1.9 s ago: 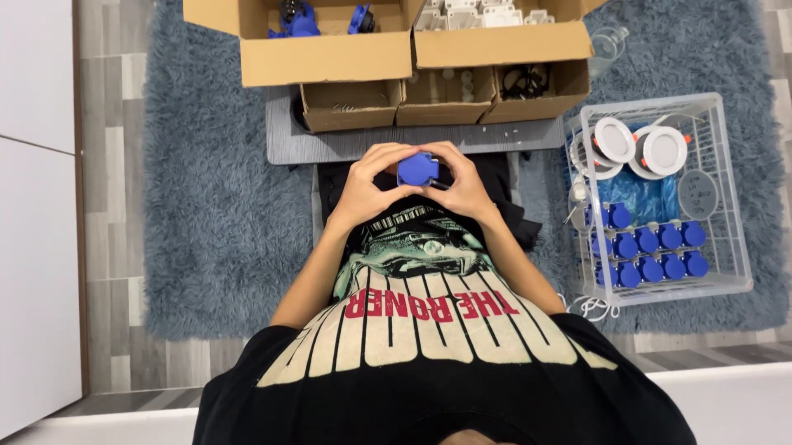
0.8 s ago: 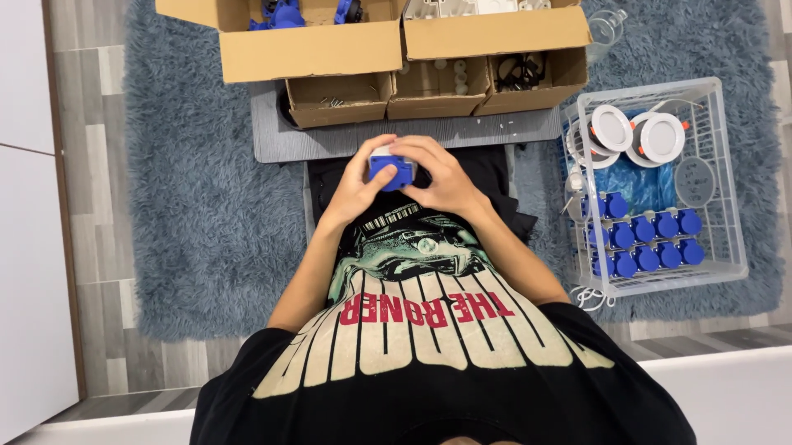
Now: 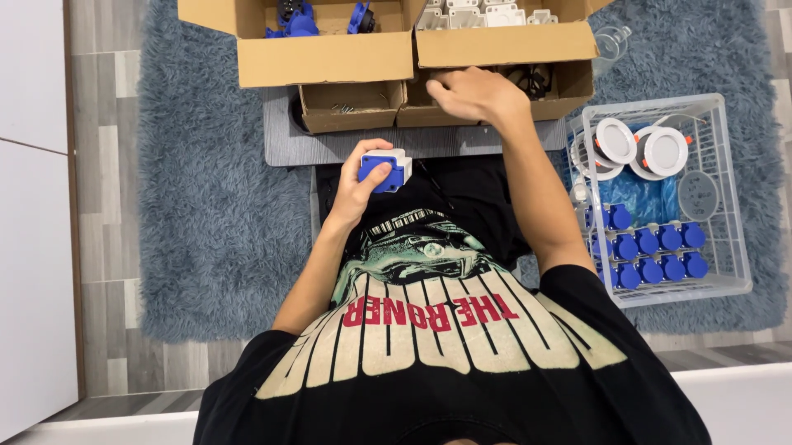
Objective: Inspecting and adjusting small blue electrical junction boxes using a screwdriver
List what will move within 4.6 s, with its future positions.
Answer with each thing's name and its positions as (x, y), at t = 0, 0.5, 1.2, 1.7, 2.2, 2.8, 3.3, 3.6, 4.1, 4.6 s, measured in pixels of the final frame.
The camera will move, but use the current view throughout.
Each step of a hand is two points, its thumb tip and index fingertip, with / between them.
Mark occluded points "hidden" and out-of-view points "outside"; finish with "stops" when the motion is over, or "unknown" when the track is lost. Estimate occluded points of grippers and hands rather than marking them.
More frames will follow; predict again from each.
blue and white junction box: (385, 171) (385, 170) (384, 171) (385, 172) (385, 173) (381, 170) (373, 167) (373, 168) (384, 168) (412, 178)
small white plastic cap: hidden hidden hidden hidden hidden (435, 118) (404, 162) (405, 166) (410, 162) hidden
left hand: (388, 169)/(390, 149) (388, 167)/(390, 149) (389, 168)/(390, 150) (392, 170)/(392, 151) (392, 170)/(392, 153) (387, 167)/(388, 149) (383, 159)/(386, 143) (385, 160)/(387, 144) (403, 167)/(395, 144) (434, 188)/(416, 152)
right hand: (437, 85)/(443, 89) (428, 93)/(449, 109) (434, 72)/(451, 77) (431, 96)/(434, 84) (432, 107)/(427, 99) (437, 121)/(432, 110) (408, 169)/(406, 157) (408, 172)/(405, 162) (411, 172)/(411, 157) (429, 145)/(417, 177)

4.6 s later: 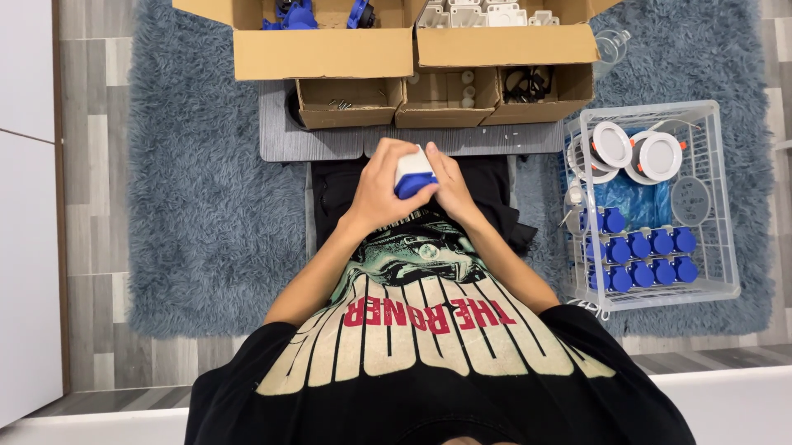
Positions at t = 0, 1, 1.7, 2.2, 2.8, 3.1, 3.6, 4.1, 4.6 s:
blue and white junction box: (415, 176) (388, 146) (388, 139) stops
orange-handled screwdriver: hidden hidden (435, 174) (442, 176) (399, 155) (374, 134) (331, 81) (355, 88) (360, 91)
left hand: (435, 187)/(418, 150) (393, 163)/(383, 124) (405, 152)/(379, 127) (394, 182)/(371, 147) (361, 165)/(343, 136) (348, 129)/(303, 85) (328, 81)/(303, 57) (358, 95)/(357, 92) (359, 100)/(357, 93)
right hand: (431, 142)/(418, 174) (433, 182)/(424, 171) (443, 189)/(437, 182) (488, 165)/(485, 162) (482, 148)/(479, 143) (441, 166)/(437, 150) (417, 177)/(417, 164) (410, 178)/(409, 171) (410, 178)/(408, 170)

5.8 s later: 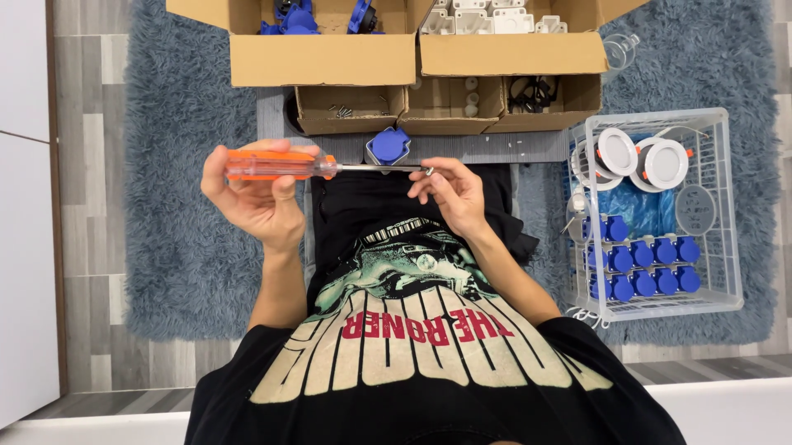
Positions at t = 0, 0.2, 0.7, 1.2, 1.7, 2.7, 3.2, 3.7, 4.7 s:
orange-handled screwdriver: (324, 166) (326, 164) (325, 163) (330, 166) (336, 166) (299, 141) (322, 116) (356, 110) (372, 92)
small metal screw: (429, 171) (429, 173) (431, 169) (428, 174) (433, 177) (372, 152) hidden hidden hidden
left hand: (288, 176)/(218, 146) (290, 173)/(224, 142) (289, 171)/(224, 140) (297, 173)/(235, 139) (304, 169)/(244, 134) (279, 139)/(218, 113) (311, 105)/(267, 82) (348, 93)/(340, 90) (397, 87)/(383, 42)
right hand: (436, 175)/(424, 161) (433, 177)/(424, 163) (436, 173)/(433, 160) (439, 172)/(441, 168) (433, 178)/(440, 172) (393, 174)/(400, 157) (390, 177)/(401, 161) (398, 182)/(404, 162) (393, 178)/(405, 158)

